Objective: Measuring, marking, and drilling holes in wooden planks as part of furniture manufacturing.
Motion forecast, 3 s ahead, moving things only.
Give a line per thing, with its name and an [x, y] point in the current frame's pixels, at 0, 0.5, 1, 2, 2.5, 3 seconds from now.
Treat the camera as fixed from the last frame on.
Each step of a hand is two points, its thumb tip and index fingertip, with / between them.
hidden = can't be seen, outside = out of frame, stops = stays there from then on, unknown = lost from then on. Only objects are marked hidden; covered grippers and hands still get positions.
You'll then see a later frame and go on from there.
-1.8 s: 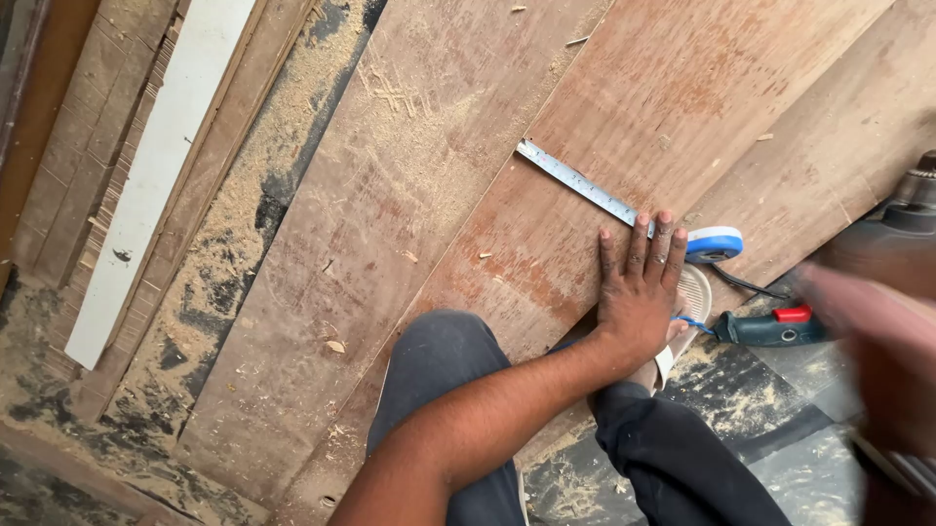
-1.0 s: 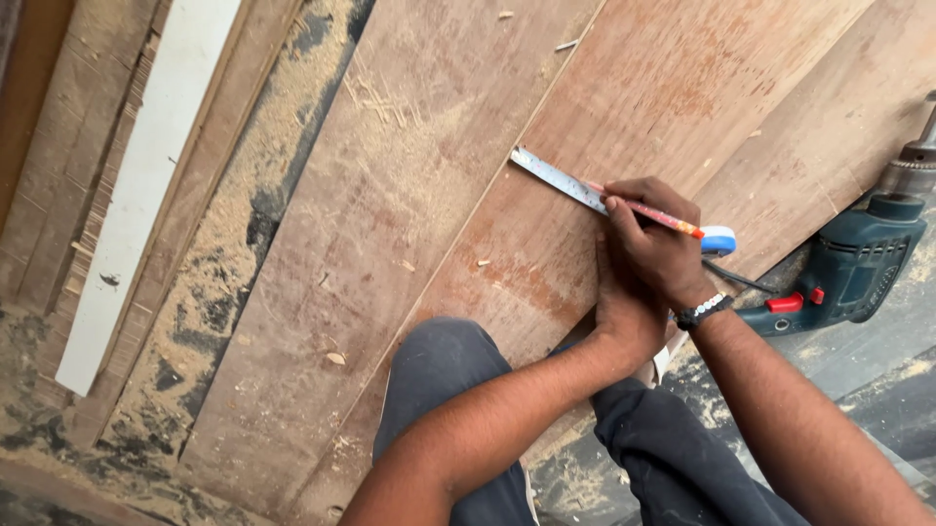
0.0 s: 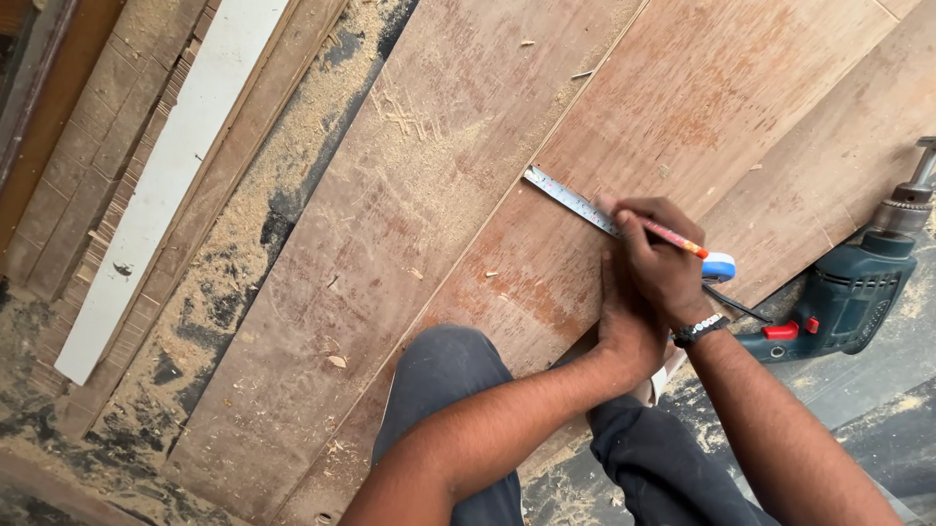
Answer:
blue tape measure: [715, 269] [587, 212] [587, 212] [705, 266] [705, 255] [705, 249]
red pencil: [661, 231] [659, 202] [656, 206] hidden hidden hidden
left hand: [667, 326]/[659, 260] [676, 340]/[669, 264] [675, 339]/[668, 266] [676, 342]/[676, 251] [694, 296]/[690, 234] [671, 256]/[669, 253]

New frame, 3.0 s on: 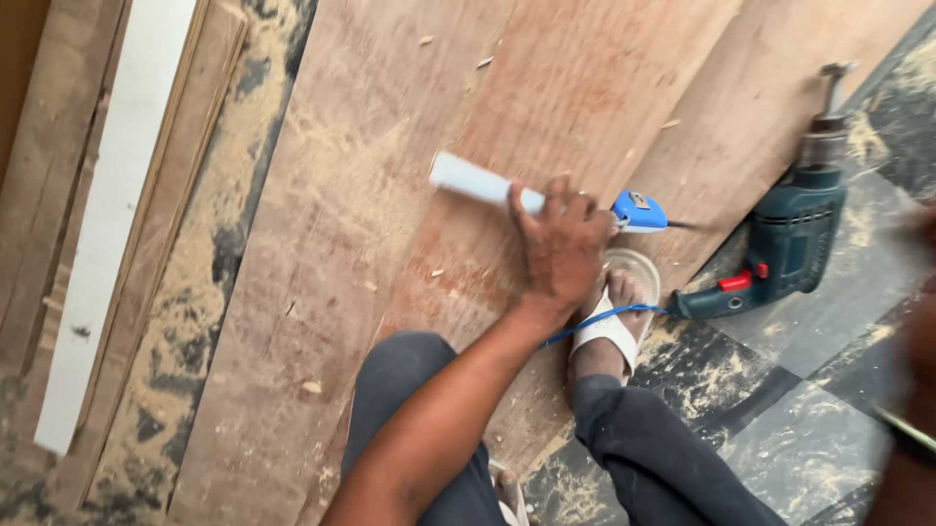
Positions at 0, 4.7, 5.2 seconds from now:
blue tape measure: [638, 213] [339, 185] [339, 185]
teal corded power drill: [794, 234] [640, 307] [612, 281]
left hand: [607, 225]/[605, 223] [595, 361]/[613, 256] [588, 328]/[632, 259]

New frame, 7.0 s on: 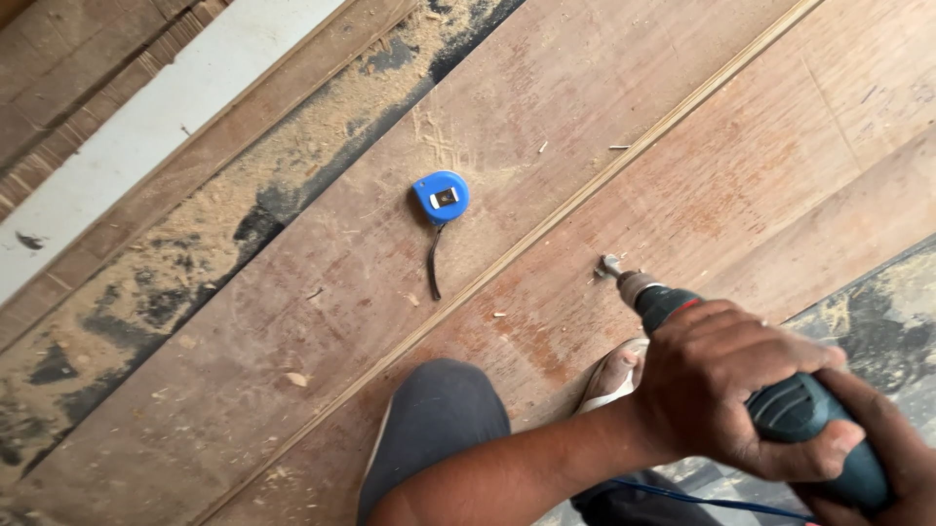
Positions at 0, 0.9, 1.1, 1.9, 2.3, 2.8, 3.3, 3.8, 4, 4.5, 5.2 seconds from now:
teal corded power drill: [768, 394] [748, 424] [729, 376] [737, 346] [744, 335] [791, 329] [830, 342] [817, 363] [799, 366] [715, 379] [768, 347]
left hand: [833, 445]/[808, 383] [785, 471]/[778, 337] [789, 336]/[765, 313] [725, 287]/[741, 267] [725, 264]/[738, 244] [796, 262]/[796, 247] [859, 277]/[843, 273] [848, 305]/[840, 294] [824, 315]/[822, 304] [708, 331]/[738, 315] [774, 284]/[785, 277]
right hand: [784, 459]/[830, 369] [729, 462]/[781, 363] [726, 433]/[761, 354] [773, 419]/[736, 320] [784, 424]/[753, 329] [796, 416]/[795, 311] [818, 428]/[836, 327] [799, 434]/[832, 337] [780, 430]/[815, 334] [732, 432]/[722, 348] [763, 422]/[774, 336]

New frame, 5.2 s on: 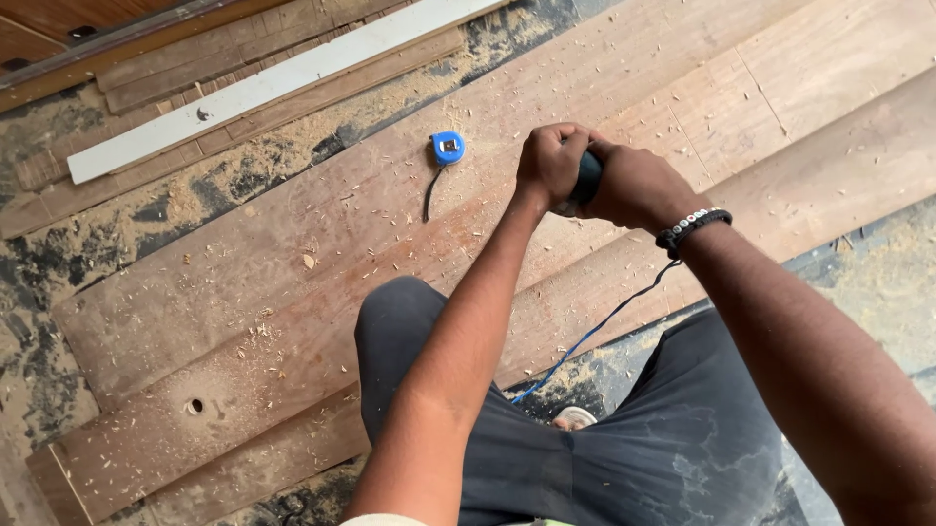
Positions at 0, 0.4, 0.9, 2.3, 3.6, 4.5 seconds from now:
teal corded power drill: [585, 178] [601, 199] [562, 205] [617, 203] [548, 186] [570, 178]
left hand: [584, 134]/[599, 148] [605, 155]/[614, 168] [559, 164]/[575, 172] [622, 159]/[626, 174] [543, 144]/[564, 150] [554, 147]/[569, 148]
right hand: [574, 212]/[586, 168] [588, 235]/[604, 169] [565, 235]/[566, 181] [615, 236]/[620, 171] [568, 208]/[556, 161] [592, 198]/[577, 176]

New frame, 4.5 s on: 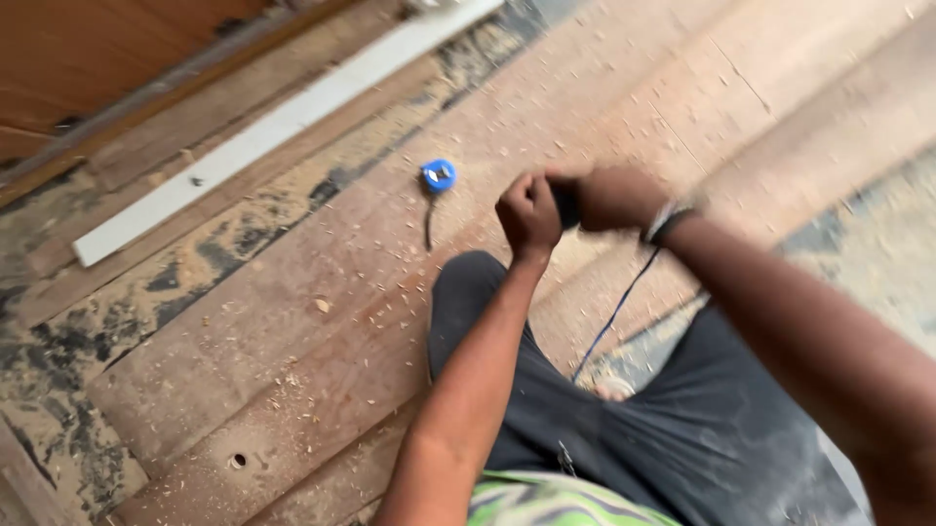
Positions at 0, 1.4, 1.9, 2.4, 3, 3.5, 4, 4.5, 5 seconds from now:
teal corded power drill: [566, 202] [587, 221] [584, 230] [578, 219] [607, 240] [606, 228] [600, 224] [626, 248] [658, 241]
left hand: [546, 176]/[561, 174] [575, 175]/[595, 192] [570, 193]/[588, 201] [559, 202]/[579, 200] [606, 229]/[600, 222] [595, 219]/[595, 211] [583, 215]/[588, 204] [605, 244]/[615, 230] [485, 165]/[470, 165]
right hand: [591, 218]/[572, 196] [603, 250]/[584, 191] [598, 260]/[583, 200] [590, 250]/[586, 195] [611, 276]/[617, 214] [635, 270]/[622, 208] [630, 262]/[617, 200] [654, 298]/[660, 225] [692, 287]/[699, 230]

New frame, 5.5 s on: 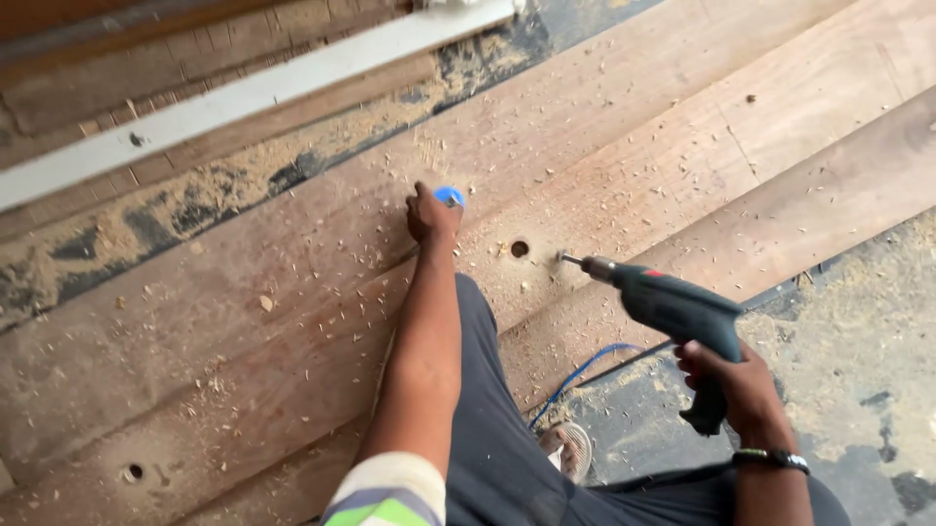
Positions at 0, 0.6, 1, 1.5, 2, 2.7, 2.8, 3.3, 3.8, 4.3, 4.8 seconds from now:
blue tape measure: [448, 199] [487, 191] [464, 183] [564, 292] [556, 307] [554, 306] [555, 309] [557, 313] [566, 376] [510, 406] [398, 340]
teal corded power drill: [676, 308] [633, 329] [629, 321] [607, 322] [613, 327] stops
left hand: [450, 203]/[424, 189] [495, 210]/[478, 166] [481, 185]/[448, 178] [567, 297]/[545, 274] [553, 309]/[545, 306] [504, 215]/[497, 217] [506, 217]/[499, 217] [507, 217]/[501, 216] [568, 349]/[546, 305] [493, 394]/[506, 355] [414, 340]/[377, 317]
right hand: [692, 351]/[694, 338] [623, 382]/[643, 387] [613, 339]/[657, 311] [593, 326]/[632, 307] [562, 300]/[554, 317] [562, 323]/[565, 342] [563, 323]/[566, 342] [558, 321]/[567, 335] [582, 326]/[561, 323] [591, 479]/[565, 419] outside

